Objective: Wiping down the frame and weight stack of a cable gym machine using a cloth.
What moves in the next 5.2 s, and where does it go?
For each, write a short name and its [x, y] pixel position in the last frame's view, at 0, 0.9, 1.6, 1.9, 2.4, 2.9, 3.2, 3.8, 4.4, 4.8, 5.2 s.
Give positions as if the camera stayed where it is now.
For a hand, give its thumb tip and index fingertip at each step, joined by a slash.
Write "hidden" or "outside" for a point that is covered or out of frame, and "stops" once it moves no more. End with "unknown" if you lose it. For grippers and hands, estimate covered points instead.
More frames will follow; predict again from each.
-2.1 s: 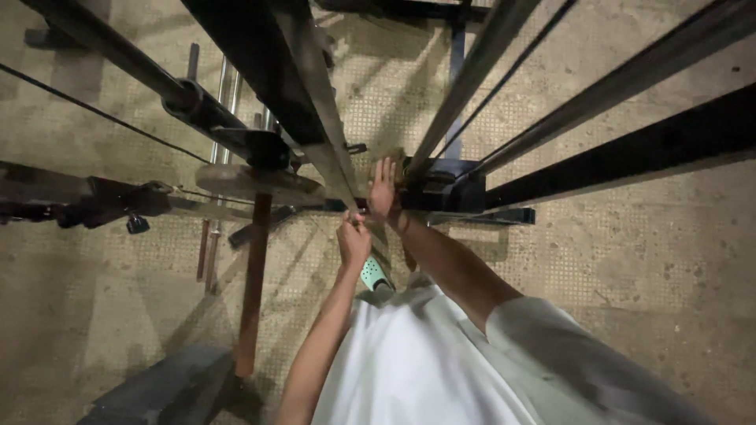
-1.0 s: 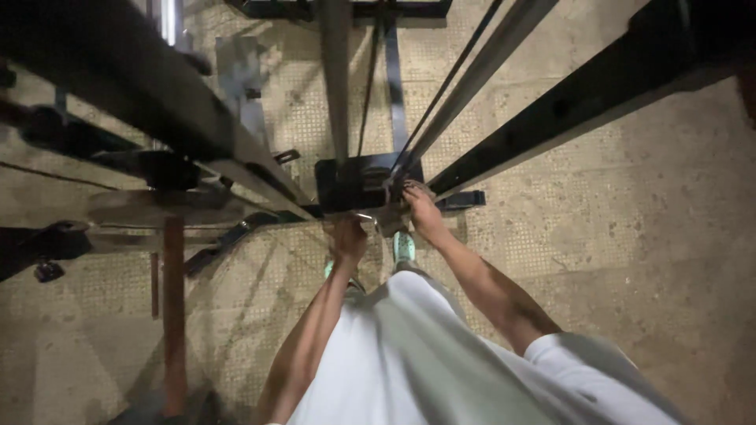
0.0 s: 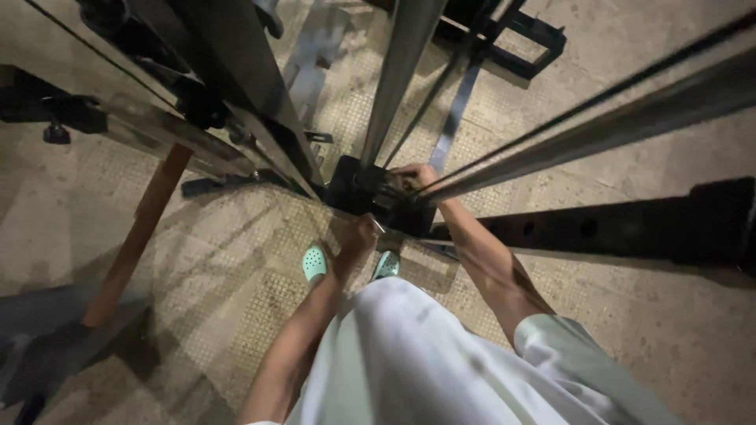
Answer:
brown cleaning cloth: [404, 183] [413, 230] [330, 201] [332, 179] [332, 194] [388, 233] [397, 230] [416, 299] [581, 259] [574, 223] [487, 233]
metal weight selector pin: [377, 224] [370, 237] [315, 225] [293, 230] [310, 221] [326, 228] [330, 242] [357, 280] [393, 276] [402, 251] [412, 242]
left hand: [372, 228]/[373, 228] [367, 234]/[369, 236] [315, 220]/[319, 220] [292, 224]/[294, 225] [308, 219]/[313, 219] [325, 232]/[330, 226] [330, 238]/[335, 237] [363, 272]/[364, 254] [406, 268]/[411, 254] [418, 240]/[423, 227] [427, 230]/[434, 220]
right hand: [405, 179]/[394, 171] [416, 223]/[412, 221] [321, 213]/[325, 195] [328, 194]/[335, 181] [340, 212]/[338, 195] [391, 241]/[390, 224] [382, 225]/[388, 221] [425, 293]/[419, 285] [550, 263]/[585, 268] [539, 223]/[601, 241] [474, 230]/[482, 224]

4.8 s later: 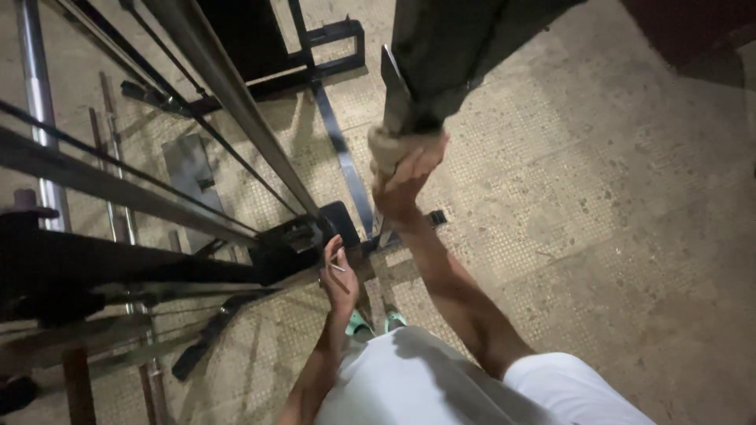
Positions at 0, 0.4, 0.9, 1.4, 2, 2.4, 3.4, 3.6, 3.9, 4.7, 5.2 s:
brown cleaning cloth: [397, 148] [389, 200] [400, 151] [399, 194] [403, 161] [396, 189] [399, 208] [408, 194] [406, 194] [397, 213] [340, 327]
metal weight selector pin: [338, 268] [340, 256] [354, 246] [363, 265] [355, 255] [351, 251] [360, 253] [363, 258] [369, 276] [373, 290] [300, 339]
left hand: [341, 250]/[338, 238] [342, 238]/[341, 226] [356, 228]/[354, 216] [365, 249]/[360, 237] [356, 238]/[353, 227] [352, 233]/[348, 222] [363, 237]/[359, 227] [363, 240]/[360, 230] [371, 262]/[368, 254] [376, 290]/[375, 284] [317, 353]/[319, 347]
right hand: [380, 168]/[421, 144] [379, 207]/[380, 198] [389, 157]/[438, 135] [393, 195]/[424, 164] [400, 167]/[436, 145] [385, 198]/[389, 172] [394, 216]/[394, 218] [404, 196]/[396, 205] [407, 186]/[397, 185] [408, 201]/[395, 209] [349, 301]/[327, 311]

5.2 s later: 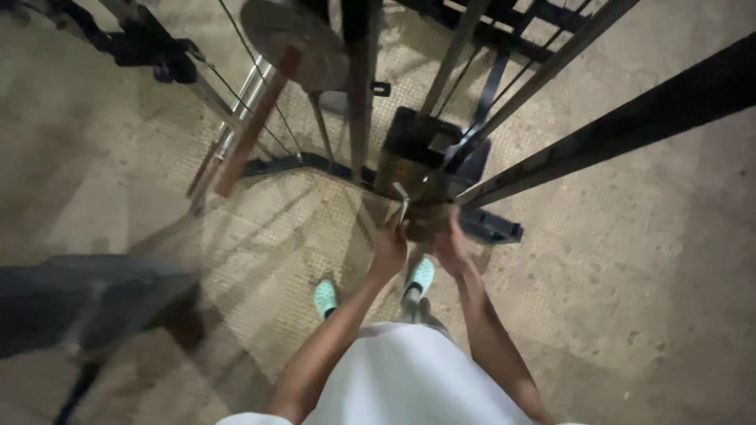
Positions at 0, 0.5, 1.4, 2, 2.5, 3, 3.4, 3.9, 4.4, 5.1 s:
brown cleaning cloth: [430, 221] [357, 235] [401, 276] [413, 302] [414, 302] [411, 304] [409, 286] [423, 268] [456, 250] [459, 231]
metal weight selector pin: [403, 201] [365, 215] [413, 257] [425, 278] [422, 280] [412, 279] [387, 280] [394, 266] [391, 202] [409, 197]
left hand: [408, 220]/[408, 219] [362, 248]/[350, 228] [396, 297]/[397, 307] [419, 266]/[425, 262] [426, 272]/[434, 268] [413, 269]/[414, 265] [386, 261]/[388, 260] [370, 249]/[370, 244] [372, 205]/[372, 205] [385, 204]/[389, 198]
right hand: [458, 208]/[429, 202] [384, 208]/[359, 208] [425, 260]/[409, 266] [422, 280]/[403, 287] [440, 284]/[409, 280] [400, 292]/[397, 289] [385, 294]/[391, 294] [415, 256]/[415, 264] [454, 228]/[450, 237] [456, 213]/[453, 226]

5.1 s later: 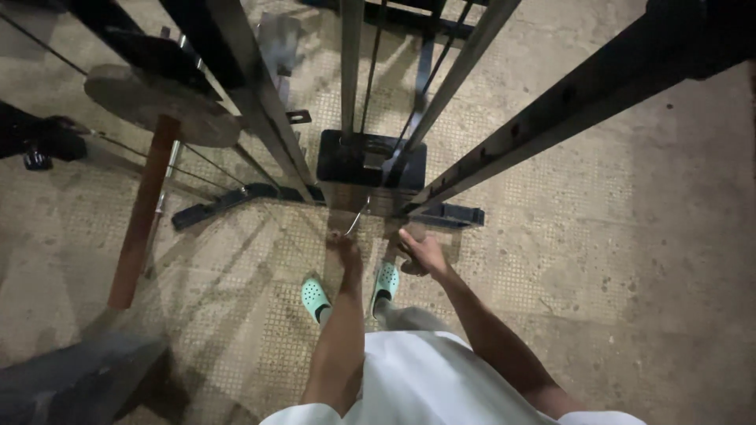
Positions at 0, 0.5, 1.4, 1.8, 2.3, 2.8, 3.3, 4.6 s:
brown cleaning cloth: [411, 248] [402, 241] [409, 264] [410, 270] [409, 273] [391, 222] [395, 229] [378, 246]
metal weight selector pin: [356, 221] [355, 220] [355, 227] [354, 228] [355, 223] [368, 215] [365, 212] [368, 207]
left hand: [333, 234]/[334, 227] [323, 236]/[329, 234] [333, 240]/[330, 241] [327, 235]/[329, 241] [345, 226]/[345, 224] [360, 227]/[361, 226] [362, 214]/[365, 217] [376, 249]/[376, 243]
right hand: [403, 231]/[405, 243] [392, 227]/[394, 238] [397, 246]/[401, 261] [397, 255]/[399, 267] [396, 259]/[399, 271] [381, 217]/[382, 226] [386, 222]/[388, 229] [376, 263]/[375, 253]

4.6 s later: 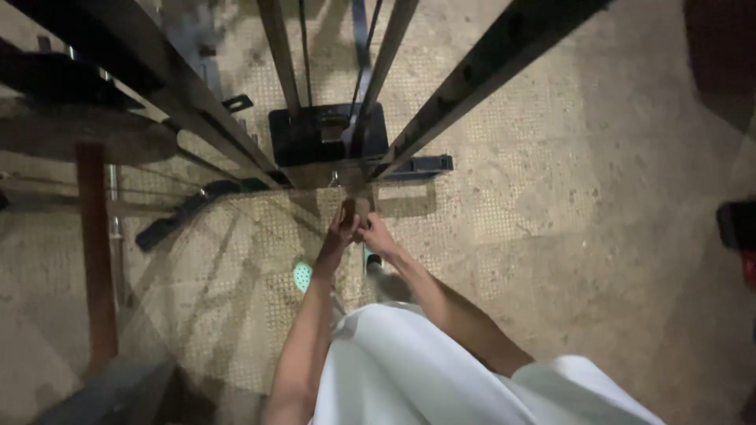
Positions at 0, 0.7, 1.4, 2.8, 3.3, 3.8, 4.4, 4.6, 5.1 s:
brown cleaning cloth: [356, 214] [404, 240] [512, 220] [415, 155] [399, 168] [449, 172] [444, 166] [447, 172] [440, 161]
left hand: [354, 216]/[353, 211] [407, 248]/[405, 235] [495, 211]/[477, 212] [424, 177]/[412, 167] [402, 192]/[393, 188] [427, 188]/[429, 186] [427, 186]/[428, 184] [430, 184]/[431, 184] [424, 184]/[424, 184]
right hand: [357, 230]/[355, 221] [407, 259]/[403, 239] [505, 216]/[486, 202] [399, 175]/[398, 173] [392, 184]/[391, 181] [438, 181]/[443, 168] [435, 170]/[435, 159] [438, 181]/[440, 167] [430, 157]/[432, 158]

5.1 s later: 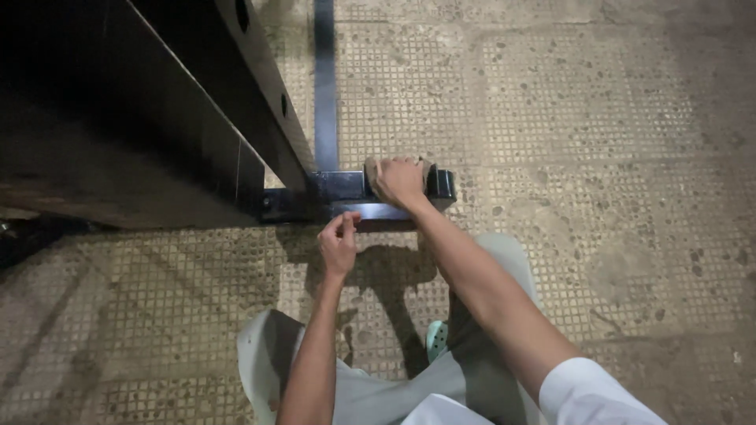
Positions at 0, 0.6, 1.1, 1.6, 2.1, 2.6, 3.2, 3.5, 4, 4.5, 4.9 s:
brown cleaning cloth: [398, 174] [396, 177] [392, 172] [395, 177] [366, 206] [334, 184] [336, 164] [332, 173] [334, 174] [333, 197] [431, 245]
left hand: [348, 212]/[356, 213] [347, 209]/[356, 209] [350, 210]/[357, 211] [353, 209]/[356, 207] [378, 216]/[364, 197] [327, 200]/[320, 185] [307, 211]/[303, 207] [316, 209]/[311, 204] [321, 207]/[308, 197] [340, 214]/[323, 202] [432, 256]/[427, 252]
right hand: [376, 164]/[385, 169] [383, 188]/[386, 162] [373, 155]/[385, 167] [376, 185]/[383, 161] [372, 219]/[373, 207] [323, 204]/[331, 169] [324, 173]/[331, 165] [325, 198]/[326, 167] [323, 187]/[328, 170] [332, 225]/[328, 203] [424, 259]/[406, 256]

